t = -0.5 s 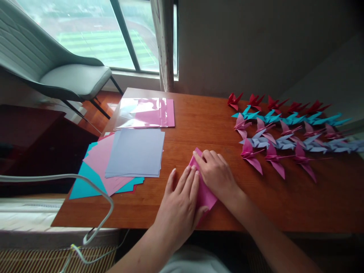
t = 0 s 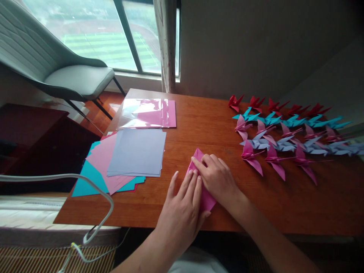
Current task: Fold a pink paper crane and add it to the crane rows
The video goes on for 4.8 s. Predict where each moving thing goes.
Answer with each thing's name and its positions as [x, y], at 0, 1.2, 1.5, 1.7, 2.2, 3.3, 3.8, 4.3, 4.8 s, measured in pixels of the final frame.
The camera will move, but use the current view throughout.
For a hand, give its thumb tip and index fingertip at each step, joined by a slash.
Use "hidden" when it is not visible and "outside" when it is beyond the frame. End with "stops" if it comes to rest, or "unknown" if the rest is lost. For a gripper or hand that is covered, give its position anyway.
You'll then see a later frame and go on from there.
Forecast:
creased bright pink origami sheet: [204, 190] [204, 184] [203, 183] [203, 184] [204, 186] [206, 182] [204, 179] [194, 182] [198, 186]
left hand: [209, 207]/[203, 178] [206, 211]/[203, 181] [206, 211]/[203, 180] [206, 211]/[203, 180] [207, 212]/[203, 181] [209, 212]/[204, 181] [207, 210]/[206, 182] [175, 169]/[181, 161] [188, 156]/[187, 163]
right hand: [198, 168]/[192, 158] [204, 154]/[195, 150] [203, 152]/[196, 147] [200, 159]/[194, 153] [200, 172]/[188, 171] [187, 169]/[178, 145] [195, 140]/[193, 136] [205, 156]/[203, 146] [211, 157]/[210, 159]

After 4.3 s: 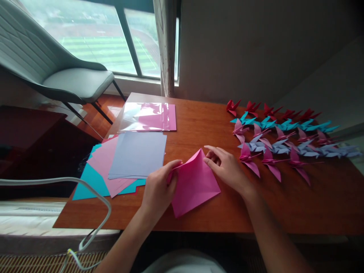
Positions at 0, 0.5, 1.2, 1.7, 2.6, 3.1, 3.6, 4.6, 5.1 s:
creased bright pink origami sheet: [195, 184] [199, 188] [199, 192] [199, 189] [204, 158] [202, 166] stops
left hand: [176, 171]/[182, 163] [189, 159]/[188, 165] [188, 156]/[189, 163] [186, 156]/[189, 163] [184, 157]/[182, 154] [176, 154]/[175, 164] [177, 154]/[177, 149] stops
right hand: [205, 158]/[203, 148] [211, 160]/[210, 162] [214, 164]/[210, 162] [211, 167]/[207, 162] [227, 150]/[227, 147] [224, 151]/[223, 160] [221, 155]/[225, 163] [231, 171]/[218, 142] [227, 174]/[215, 153]

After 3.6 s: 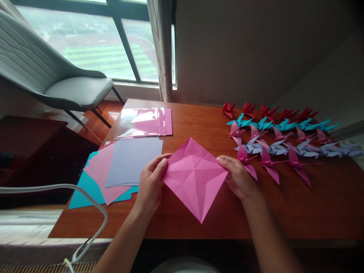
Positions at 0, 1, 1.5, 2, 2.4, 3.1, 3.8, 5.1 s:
left hand: [171, 159]/[172, 154] [172, 160]/[172, 156] [171, 161]/[171, 156] [172, 162]/[173, 157] [172, 161]/[174, 157] [173, 163]/[172, 156] [173, 161]/[172, 156] [177, 165]/[178, 158]
right hand: [217, 159]/[221, 167] [224, 176]/[212, 147] [220, 180]/[210, 157] [213, 182]/[208, 164] [217, 176]/[209, 160] [217, 162]/[215, 145] [218, 182]/[213, 153] [218, 182]/[212, 153]

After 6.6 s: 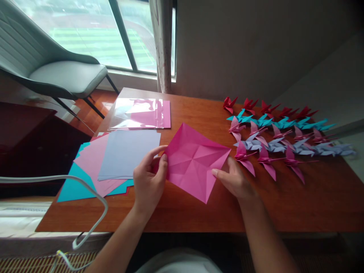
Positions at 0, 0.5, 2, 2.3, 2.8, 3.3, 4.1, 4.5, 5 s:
creased bright pink origami sheet: [195, 161] [195, 164] [191, 154] [191, 159] stops
right hand: [212, 168]/[208, 153] [213, 179]/[210, 156] [218, 157]/[208, 147] [212, 158]/[208, 147] [214, 156]/[216, 141] [218, 153]/[218, 141] [216, 155]/[216, 143] [216, 155]/[218, 140] [215, 154]/[216, 145]

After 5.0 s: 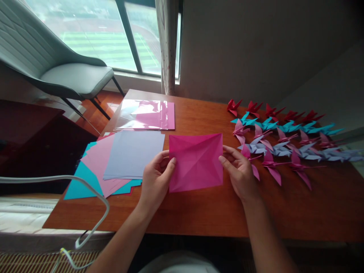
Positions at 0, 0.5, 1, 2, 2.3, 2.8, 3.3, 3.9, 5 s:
creased bright pink origami sheet: [196, 162] [198, 161] [198, 166] [203, 160] [207, 156] [205, 166] [204, 170] [206, 170] [207, 163]
left hand: [179, 159]/[177, 156] [188, 168]/[185, 156] [184, 161]/[183, 156] [185, 161]/[183, 155] [190, 166]/[183, 150] [180, 159]/[176, 154] [181, 159]/[177, 154] [184, 161]/[180, 155] [173, 159]/[176, 144]
right hand: [219, 157]/[220, 148] [202, 165]/[217, 141] [210, 160]/[215, 143] [217, 156]/[217, 148] [222, 154]/[222, 144] [240, 168]/[233, 138] [228, 182]/[223, 144] [231, 186]/[218, 149] [234, 176]/[223, 147]

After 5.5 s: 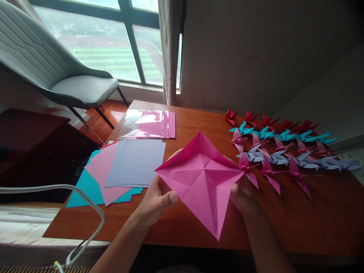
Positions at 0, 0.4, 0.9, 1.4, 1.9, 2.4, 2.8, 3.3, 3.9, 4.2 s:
creased bright pink origami sheet: [204, 175] [199, 175] [206, 178] [204, 175] [201, 175] [198, 167] [196, 164] [204, 163] [198, 165] [199, 164]
left hand: [180, 191]/[182, 160] [178, 186]/[180, 158] [188, 221]/[188, 158] [193, 196]/[187, 155] [187, 181]/[183, 157] [192, 181]/[183, 154] [198, 187]/[186, 155] [201, 193]/[194, 158] [194, 179]/[189, 162] [192, 175]/[189, 176]
right hand: [231, 186]/[220, 158] [225, 188]/[216, 160] [225, 181]/[216, 164] [224, 181]/[218, 159] [227, 208]/[216, 158] [218, 162]/[225, 147] [208, 161]/[222, 144] [202, 166]/[224, 145] [224, 164]/[224, 145] [224, 171]/[223, 147]

